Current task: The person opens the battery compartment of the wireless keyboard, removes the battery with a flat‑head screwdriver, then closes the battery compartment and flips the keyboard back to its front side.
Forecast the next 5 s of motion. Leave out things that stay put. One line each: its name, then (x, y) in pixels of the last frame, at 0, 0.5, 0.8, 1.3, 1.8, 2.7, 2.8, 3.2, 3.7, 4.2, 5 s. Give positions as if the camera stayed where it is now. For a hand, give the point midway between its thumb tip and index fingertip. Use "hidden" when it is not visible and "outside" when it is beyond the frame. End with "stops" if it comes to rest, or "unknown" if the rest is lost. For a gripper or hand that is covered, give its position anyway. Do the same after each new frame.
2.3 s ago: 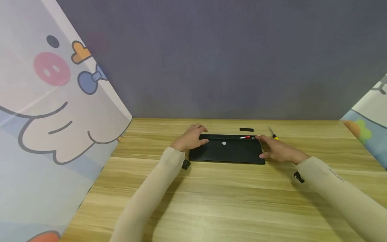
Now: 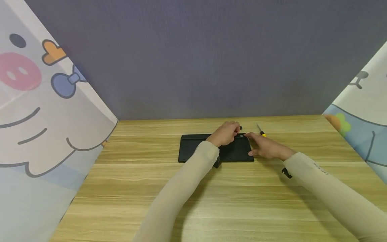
small red and silver battery: (224, 128) (217, 124) (195, 123) (181, 126) stops
left hand: (239, 134) (221, 123) (199, 120) (181, 123) (178, 127) (179, 129) (179, 129) (179, 129) (179, 129) (177, 128) (180, 145)

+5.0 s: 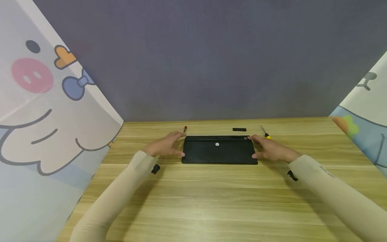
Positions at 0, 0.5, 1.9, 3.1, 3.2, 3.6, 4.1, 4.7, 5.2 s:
black battery cover: (239, 129) (239, 129) (239, 129) (240, 128) (241, 129) (240, 133) (238, 136) stops
right hand: (252, 149) (252, 149) (245, 132) (245, 129) (245, 130) (245, 133) (243, 137) stops

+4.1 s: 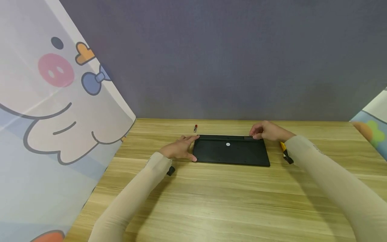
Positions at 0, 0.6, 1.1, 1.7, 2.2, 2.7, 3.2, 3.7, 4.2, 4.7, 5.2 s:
right hand: (254, 138) (255, 138) (254, 138) (254, 138) (253, 138) (254, 140) (249, 141) (247, 140) (224, 143) (212, 151) (211, 151)

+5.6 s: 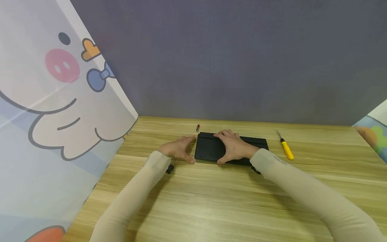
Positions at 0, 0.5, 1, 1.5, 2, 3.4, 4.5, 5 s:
black wireless keyboard: (233, 149) (230, 145) (227, 142) (223, 136) (218, 132) (234, 130) (243, 131) (241, 131)
right hand: (215, 150) (215, 142) (213, 137) (215, 130) (215, 126) (241, 123) (255, 113) (257, 115)

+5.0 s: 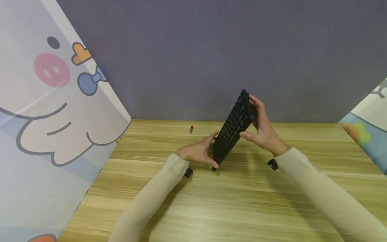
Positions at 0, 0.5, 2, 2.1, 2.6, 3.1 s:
black wireless keyboard: (233, 130) (226, 132) (226, 141) (226, 142) (227, 149) (225, 152)
left hand: (219, 149) (208, 149) (200, 150) stops
right hand: (247, 113) (244, 120) (256, 135) (257, 138) (257, 151) (256, 157)

